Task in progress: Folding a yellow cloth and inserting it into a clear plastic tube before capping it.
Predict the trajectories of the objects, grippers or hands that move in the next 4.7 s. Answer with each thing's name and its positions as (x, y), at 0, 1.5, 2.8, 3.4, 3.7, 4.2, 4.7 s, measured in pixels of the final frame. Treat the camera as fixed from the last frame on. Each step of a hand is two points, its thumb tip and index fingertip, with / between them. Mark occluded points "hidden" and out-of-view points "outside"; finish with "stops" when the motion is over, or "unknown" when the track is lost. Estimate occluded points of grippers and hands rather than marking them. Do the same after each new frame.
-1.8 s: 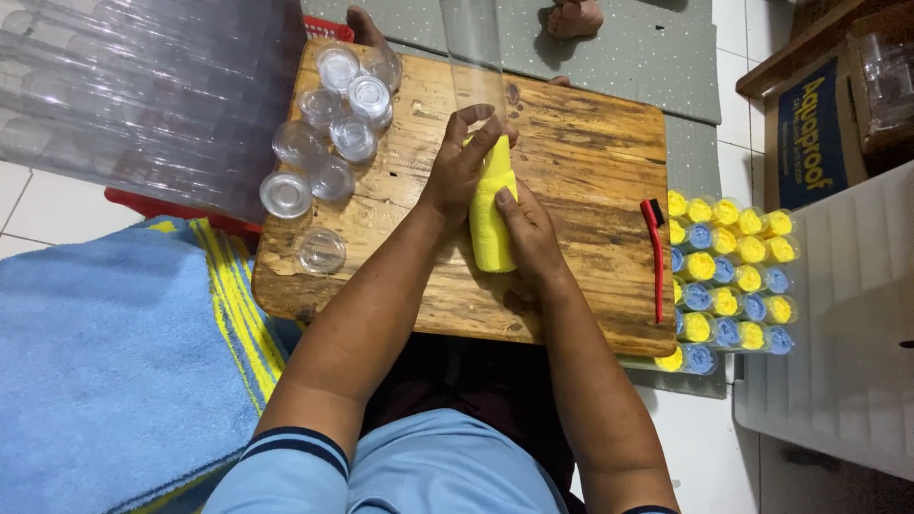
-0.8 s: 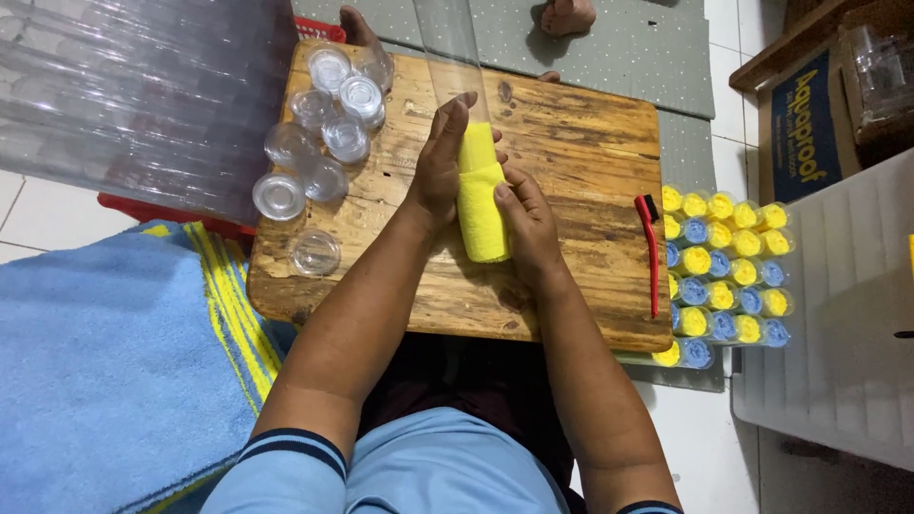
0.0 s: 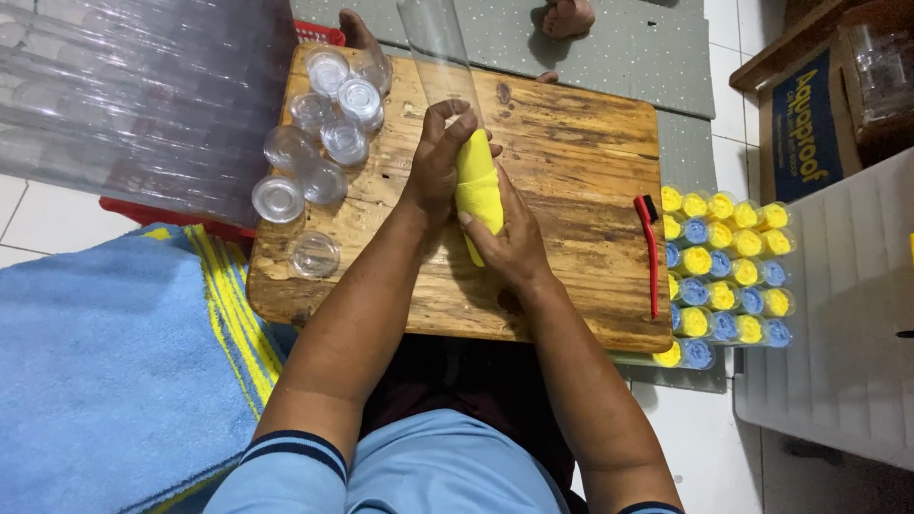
rolled yellow cloth: (478, 194) (485, 192) (498, 134) (491, 141) (503, 147) (506, 152) (492, 147)
clear plastic tube: (450, 83) (470, 86) (488, 49) (484, 54) (503, 62) (510, 68) (487, 59)
left hand: (472, 116)/(466, 110) (480, 113)/(487, 110) (510, 55)/(491, 57) (496, 48)/(482, 54) (515, 59)/(503, 64) (526, 70)/(508, 75) (480, 44)/(499, 54)
right hand: (466, 217)/(495, 163) (459, 208)/(471, 161) (485, 162)/(503, 105) (464, 166)/(514, 94) (480, 163)/(519, 88) (489, 160)/(533, 100) (494, 149)/(479, 152)

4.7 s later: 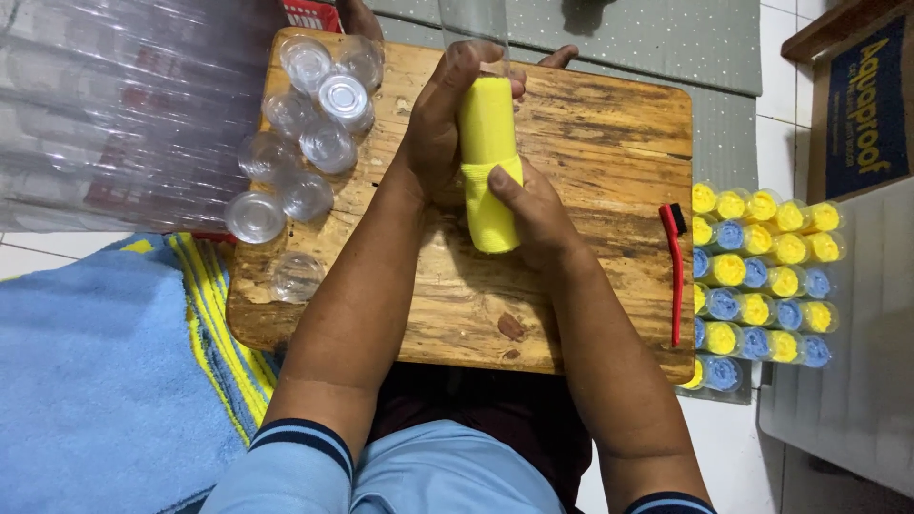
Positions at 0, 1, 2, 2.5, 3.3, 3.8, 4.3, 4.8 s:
clear plastic tube: (481, 69) (465, 70) (487, 78) (470, 79) (474, 77) (476, 85) (482, 89) (464, 97)
left hand: (470, 53)/(498, 59) (447, 51)/(490, 45) (508, 75)/(495, 64) (419, 29)/(478, 33) (448, 34)/(464, 44) (462, 35)/(471, 39) (474, 48)/(488, 59) (421, 40)/(470, 13)
right hand: (492, 173)/(478, 167) (496, 162)/(486, 172) (478, 180)/(523, 102) (465, 178)/(472, 139) (479, 171)/(516, 106) (481, 192)/(520, 104) (467, 181)/(527, 107) (459, 202)/(471, 166)

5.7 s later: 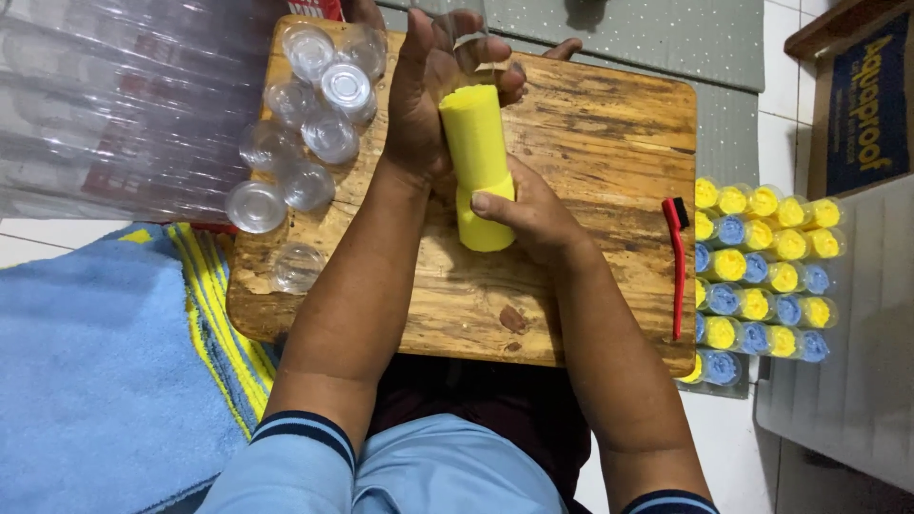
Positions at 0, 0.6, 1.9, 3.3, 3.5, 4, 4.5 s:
rolled yellow cloth: (480, 166) (488, 159) (490, 145) (482, 145) (485, 143) (494, 135) (476, 131)
clear plastic tube: (467, 89) (483, 86) (472, 76) (469, 76) (473, 76) (479, 71) (462, 75)
left hand: (414, 20)/(476, 29) (438, 15)/(496, 10) (426, 11)/(465, 7) (418, 9)/outside (424, 9)/(475, 1) (433, 14)/(466, 6) (424, 11)/outside
right hand: (474, 199)/(462, 169) (455, 187)/(478, 132) (475, 187)/(517, 103) (457, 198)/(480, 128) (465, 192)/(489, 111) (477, 182)/(508, 103) (449, 194)/(480, 115)

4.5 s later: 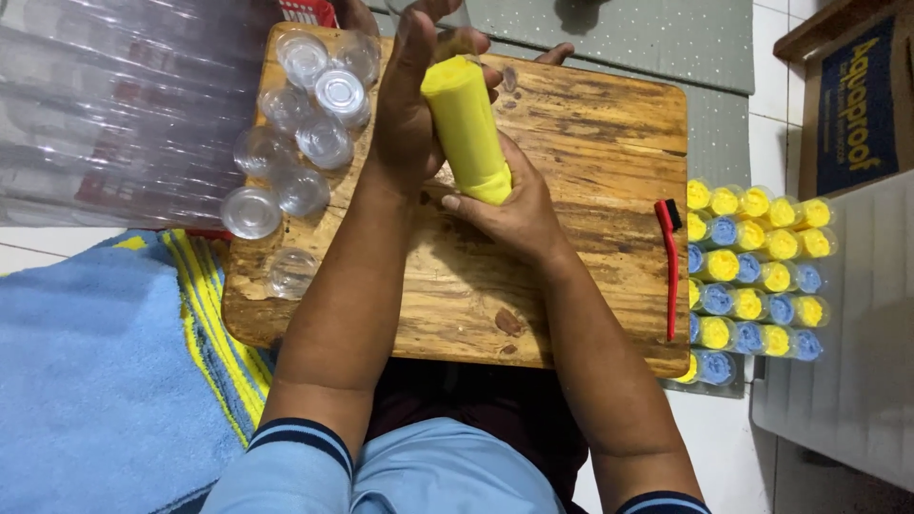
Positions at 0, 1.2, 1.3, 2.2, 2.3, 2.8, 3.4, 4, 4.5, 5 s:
rolled yellow cloth: (470, 137) (481, 134) (487, 134) (493, 133) (491, 133) (485, 126) (484, 132) (482, 123) stops
clear plastic tube: (456, 83) (463, 83) (471, 85) (481, 85) (484, 86) (477, 84) (476, 87) (469, 84) (471, 85) (477, 87)
left hand: (417, 22)/(458, 4) (446, 23)/(453, 14) (463, 25)/(460, 16) (475, 27)/(477, 28) (466, 38)/(490, 27) (451, 23)/(464, 5) (450, 30)/(480, 28) (455, 26)/(451, 21) (447, 27)/(467, 19) (464, 35)/(481, 28)
right hand: (444, 200)/(474, 122) (446, 190)/(524, 96) (462, 192)/(526, 101) (476, 189)/(531, 93) (471, 189)/(520, 91) (473, 191)/(527, 93) (472, 196)/(530, 96) (446, 191)/(521, 98) (473, 195)/(516, 102) (475, 188)/(524, 95)

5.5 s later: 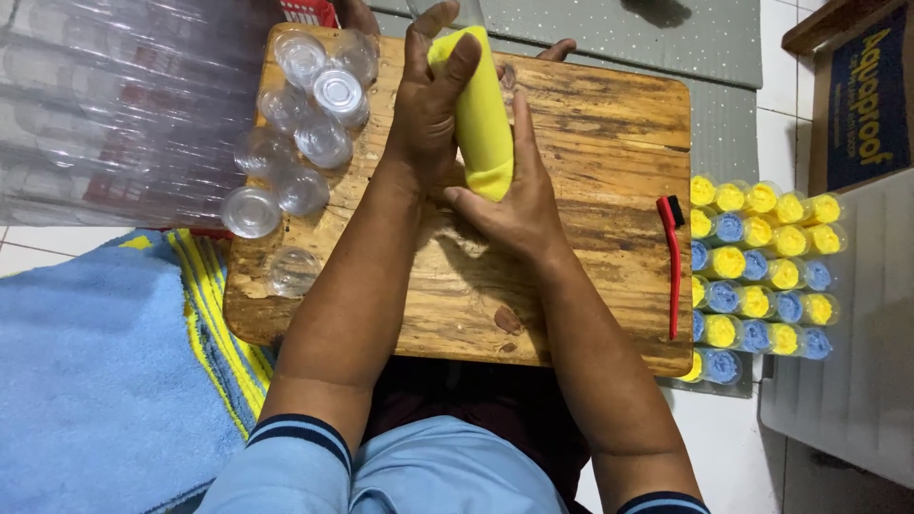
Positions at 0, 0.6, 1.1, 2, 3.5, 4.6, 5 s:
clear plastic tube: (470, 80) (474, 86) (478, 88) (476, 90) (479, 94) stops
left hand: (469, 43)/(456, 13) (472, 40)/(473, 28) (467, 42)/(478, 36) (469, 40)/(477, 18) (486, 46)/(478, 30) (508, 54)/(488, 39) (508, 58)/(488, 34)
right hand: (450, 191)/(526, 89) (467, 189)/(531, 91) (472, 185)/(527, 88) (469, 192)/(520, 91) (474, 189)/(524, 89) (450, 187)/(528, 87) (474, 185)/(525, 93)

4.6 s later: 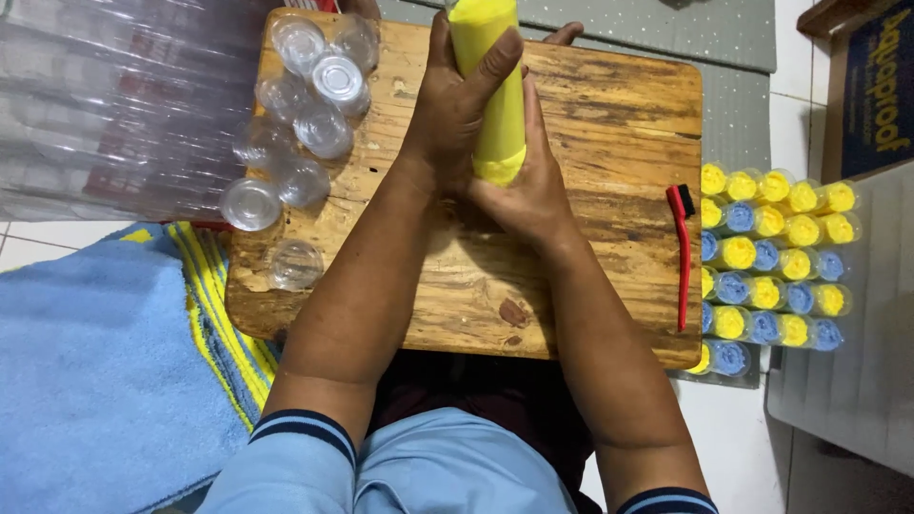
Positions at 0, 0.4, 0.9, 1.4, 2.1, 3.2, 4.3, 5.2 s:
left hand: (514, 37)/(493, 21) (514, 41)/(492, 17) (495, 42)/(500, 22) (520, 56)/(496, 21) (520, 49)/(502, 26) (511, 54)/(511, 35) (524, 66)/(511, 42) (510, 53)/(505, 37)
right hand: (454, 178)/(534, 72) (478, 176)/(531, 79) (487, 175)/(531, 84) (459, 175)/(534, 73) (479, 169)/(529, 86) (463, 169)/(524, 79) (470, 166)/(514, 79) (466, 168)/(516, 67)

